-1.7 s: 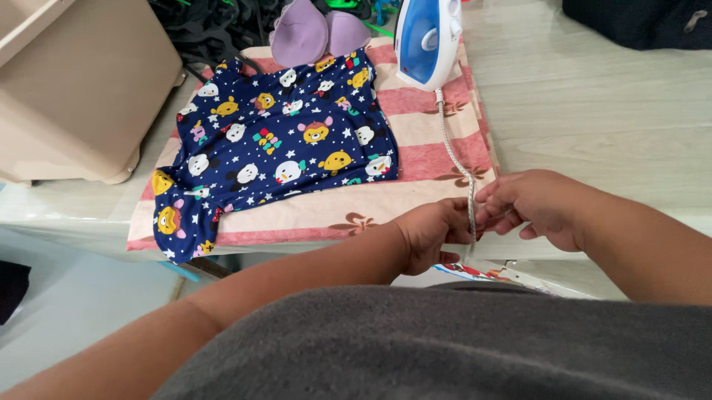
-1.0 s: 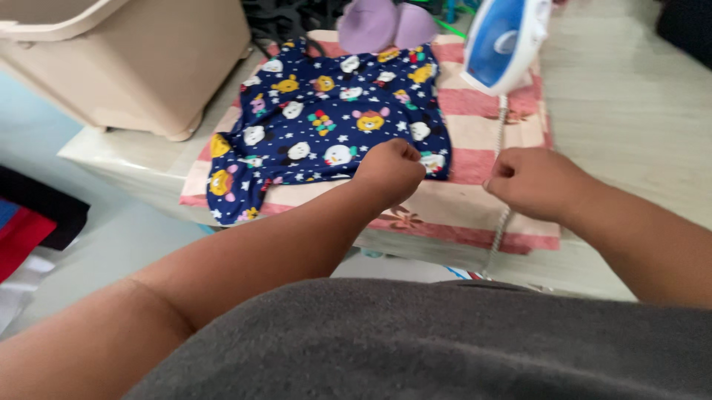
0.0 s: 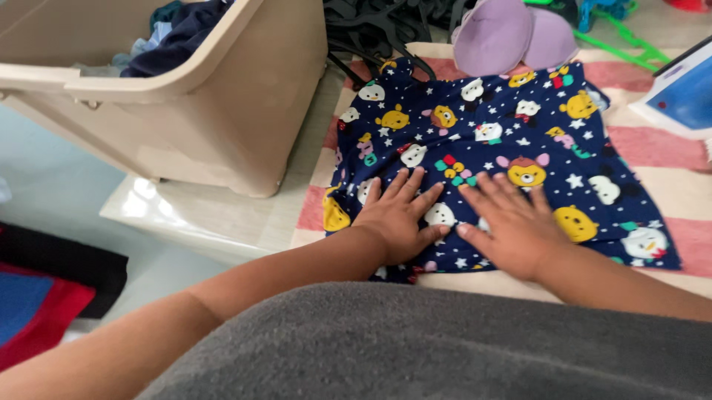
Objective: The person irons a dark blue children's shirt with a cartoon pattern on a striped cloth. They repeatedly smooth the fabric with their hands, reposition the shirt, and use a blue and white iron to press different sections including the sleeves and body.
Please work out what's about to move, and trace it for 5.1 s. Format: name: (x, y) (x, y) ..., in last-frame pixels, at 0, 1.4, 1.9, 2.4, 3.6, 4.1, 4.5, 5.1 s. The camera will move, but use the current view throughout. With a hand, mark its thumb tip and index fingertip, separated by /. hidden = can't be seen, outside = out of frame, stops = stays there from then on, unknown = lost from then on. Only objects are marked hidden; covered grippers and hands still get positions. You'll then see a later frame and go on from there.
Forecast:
dark blue cartoon-print children's shirt: (473, 169) (499, 190) (504, 201) (490, 213) (475, 211) stops
left hand: (449, 230)/(440, 183) (377, 215)/(376, 206) (377, 259)/(378, 221) (375, 176)/(363, 156) (378, 144)/(363, 137) (359, 126)/(349, 125) (415, 174)/(418, 150) (415, 158)/(410, 134)
right hand: (461, 228)/(467, 186) (645, 232)/(640, 230) (662, 265)/(646, 251) (636, 188)/(645, 186) (582, 158)/(622, 150) (597, 143)/(621, 136) (533, 163)/(543, 138) (519, 163)/(535, 124)

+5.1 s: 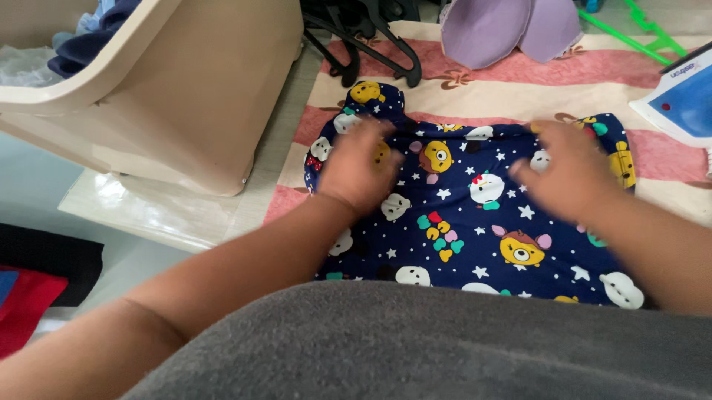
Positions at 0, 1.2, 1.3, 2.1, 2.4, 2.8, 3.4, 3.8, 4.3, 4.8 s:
left hand: (393, 157)/(390, 129) (371, 127)/(354, 93) (400, 161)/(400, 119) (363, 164)/(371, 145) (329, 173)/(308, 192) (320, 155)/(332, 159) (305, 159)/(279, 154) (357, 91)/(331, 92) (356, 71)/(347, 61) (438, 161)/(446, 150)
right hand: (512, 167)/(536, 122) (570, 109)/(584, 98) (530, 126)/(545, 97) (510, 172)/(534, 130) (512, 172)/(535, 132) (512, 172)/(534, 132) (511, 172)/(533, 131) (509, 175)/(532, 133) (506, 176)/(529, 135) (506, 177)/(527, 135)

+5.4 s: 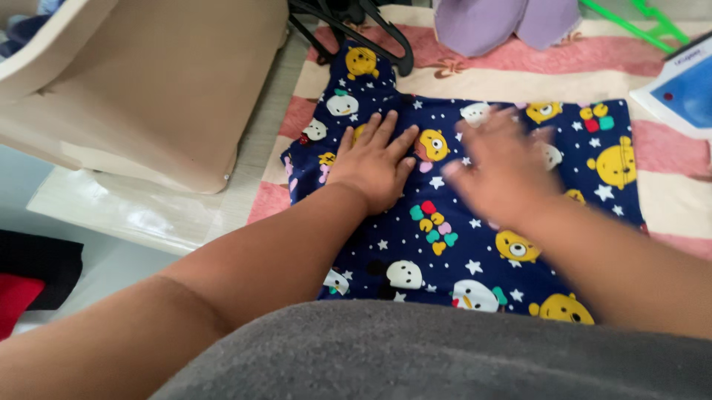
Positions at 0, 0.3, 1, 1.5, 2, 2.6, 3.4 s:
dark blue cartoon-print children's shirt: (454, 207) (454, 207) (454, 207) (454, 207) (454, 207) (471, 198) (464, 197)
blue and white iron: (681, 91) (681, 91) (681, 91) outside outside (607, 158) (494, 159)
right hand: (453, 172)/(468, 127) (449, 180)/(461, 132) outside outside outside (570, 139)/(611, 88) (446, 149)/(476, 102)

